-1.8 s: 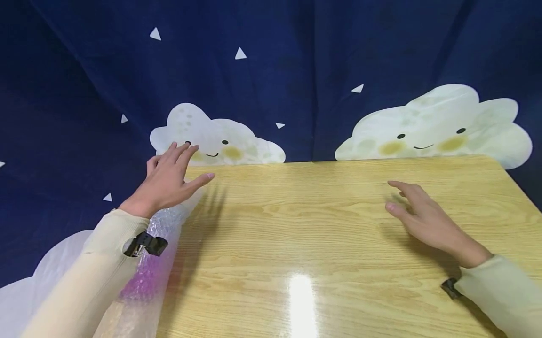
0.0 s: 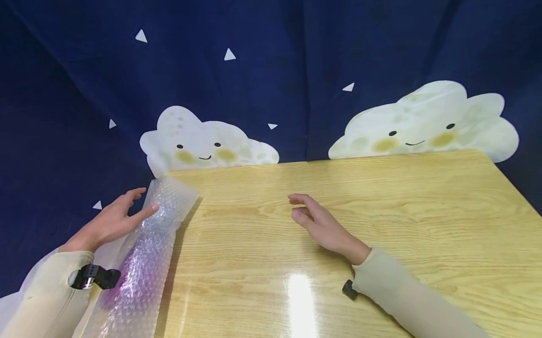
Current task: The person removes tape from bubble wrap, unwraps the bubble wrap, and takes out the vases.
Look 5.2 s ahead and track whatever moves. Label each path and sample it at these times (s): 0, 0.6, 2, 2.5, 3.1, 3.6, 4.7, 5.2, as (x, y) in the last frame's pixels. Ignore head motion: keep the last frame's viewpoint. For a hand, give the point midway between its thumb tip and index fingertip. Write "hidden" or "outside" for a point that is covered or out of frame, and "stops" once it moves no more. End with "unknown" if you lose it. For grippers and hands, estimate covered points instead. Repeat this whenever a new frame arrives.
purple vase wrapped in bubble wrap: (147, 257) (147, 257) (153, 250) (155, 249) (162, 250) (171, 251) (206, 250) (223, 250)
left hand: (152, 198) (146, 204) (156, 230) (158, 230) (164, 231) (169, 232) (197, 227) (215, 225)
right hand: (292, 204) (267, 212) (207, 235) (184, 251) (183, 254) (188, 254) (221, 247) (239, 244)

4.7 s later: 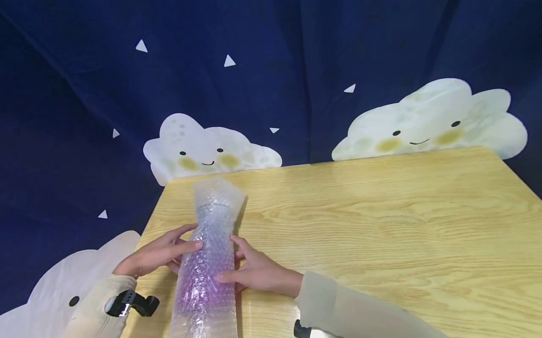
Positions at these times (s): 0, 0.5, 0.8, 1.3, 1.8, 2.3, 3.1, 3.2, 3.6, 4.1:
purple vase wrapped in bubble wrap: (209, 261) (226, 258) (239, 255) (259, 254) (282, 252) (299, 250) (320, 250) (323, 250) (330, 250) (330, 249)
left hand: (201, 234) (219, 231) (231, 230) (249, 227) (272, 224) (287, 223) (308, 221) (311, 221) (316, 220) (317, 220)
right hand: (226, 254) (245, 250) (256, 247) (276, 245) (301, 242) (318, 240) (341, 241) (345, 241) (351, 241) (351, 241)

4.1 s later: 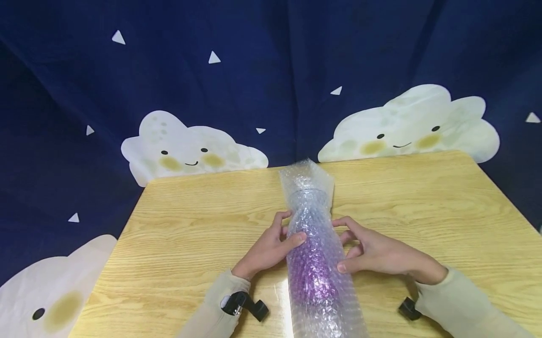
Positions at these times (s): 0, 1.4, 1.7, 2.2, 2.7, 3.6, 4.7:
right hand: (336, 243) (337, 242) (338, 243) (338, 245) (340, 249) (335, 256) (324, 272)

